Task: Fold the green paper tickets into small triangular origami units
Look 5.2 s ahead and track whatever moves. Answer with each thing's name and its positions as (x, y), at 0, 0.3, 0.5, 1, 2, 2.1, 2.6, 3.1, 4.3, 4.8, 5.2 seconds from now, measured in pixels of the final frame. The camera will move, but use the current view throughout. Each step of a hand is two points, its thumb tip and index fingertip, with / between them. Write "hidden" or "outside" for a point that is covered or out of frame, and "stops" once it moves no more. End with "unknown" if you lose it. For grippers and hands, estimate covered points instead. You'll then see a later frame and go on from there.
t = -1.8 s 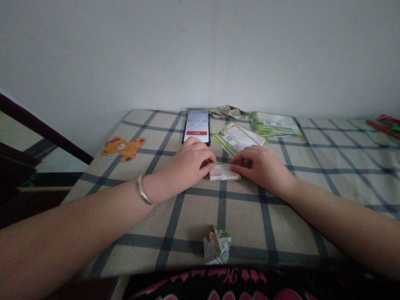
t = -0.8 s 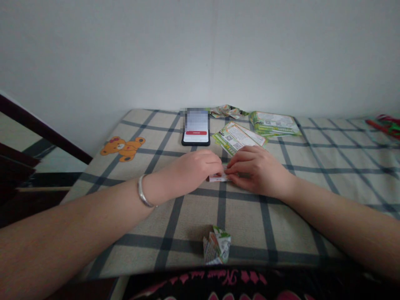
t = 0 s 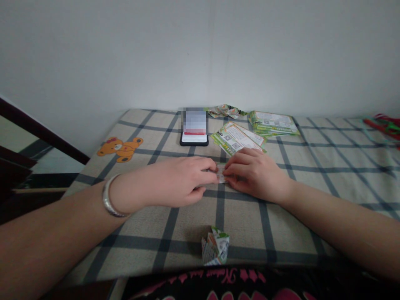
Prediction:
left hand: (204, 187)/(216, 187) (203, 188)/(215, 187) (198, 189)/(218, 187) (196, 185)/(218, 186) (191, 184)/(211, 187) (190, 184)/(210, 187) (190, 178)/(210, 190) (205, 178)/(207, 185) (210, 167)/(220, 148) (218, 173)/(229, 163) (218, 176)/(225, 170)
right hand: (228, 178)/(227, 176) (228, 187)/(220, 183) (230, 186)/(220, 184) (230, 187)/(222, 184) (243, 185)/(240, 188) (244, 186)/(240, 188) (247, 184)/(239, 188) (244, 185)/(241, 187) (241, 165)/(232, 162) (246, 161)/(239, 161) (244, 164)/(239, 162)

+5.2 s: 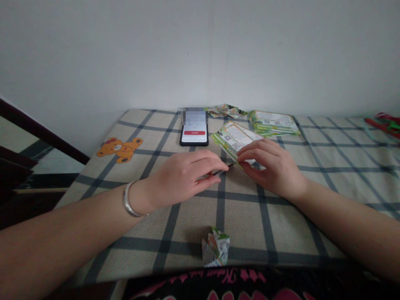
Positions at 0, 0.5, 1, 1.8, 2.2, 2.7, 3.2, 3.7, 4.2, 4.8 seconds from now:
left hand: (218, 177)/(225, 171) (219, 178)/(220, 169) (217, 176)/(221, 168) (223, 187)/(220, 163) (216, 180)/(220, 159) (211, 177)/(220, 165) (213, 173)/(221, 170) (213, 173)/(222, 173) (214, 174)/(222, 179) (219, 186)/(228, 186)
right hand: (244, 164)/(239, 163) (241, 169)/(231, 161) (240, 173)/(229, 165) (236, 183)/(227, 176) (234, 192)/(225, 188) (245, 186)/(233, 189) (238, 185)/(229, 186) (234, 177)/(232, 177) (230, 172)/(231, 172) (230, 172)/(230, 171)

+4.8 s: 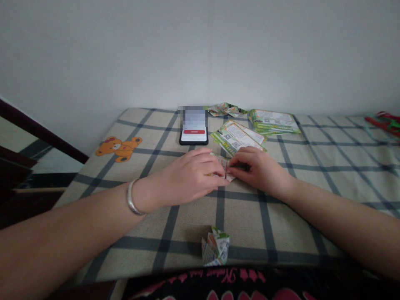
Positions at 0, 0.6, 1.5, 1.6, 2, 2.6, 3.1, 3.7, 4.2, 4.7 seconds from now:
right hand: (229, 171)/(230, 170) (238, 175)/(232, 174) (235, 173)/(228, 171) (235, 173)/(228, 171) (235, 173)/(228, 172) (233, 184)/(230, 183) (234, 183)/(229, 182) (238, 177)/(235, 179) (247, 169)/(242, 174) (251, 166)/(244, 170)

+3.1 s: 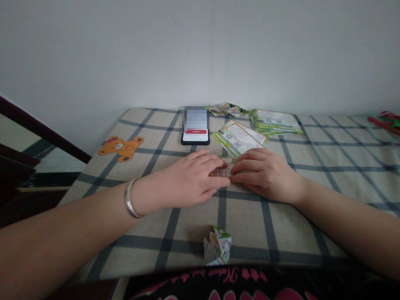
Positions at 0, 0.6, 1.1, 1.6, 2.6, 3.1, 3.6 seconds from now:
left hand: (215, 187)/(227, 184) (214, 188)/(227, 184) (216, 188)/(229, 184) (214, 188)/(229, 183) (211, 187)/(225, 181) (216, 180)/(221, 175) (222, 187)/(218, 179)
right hand: (236, 183)/(231, 182) (241, 177)/(237, 178) (249, 169)/(244, 173) (254, 166)/(247, 170) (245, 168)/(238, 162) (241, 169)/(237, 166) (236, 174)/(233, 172)

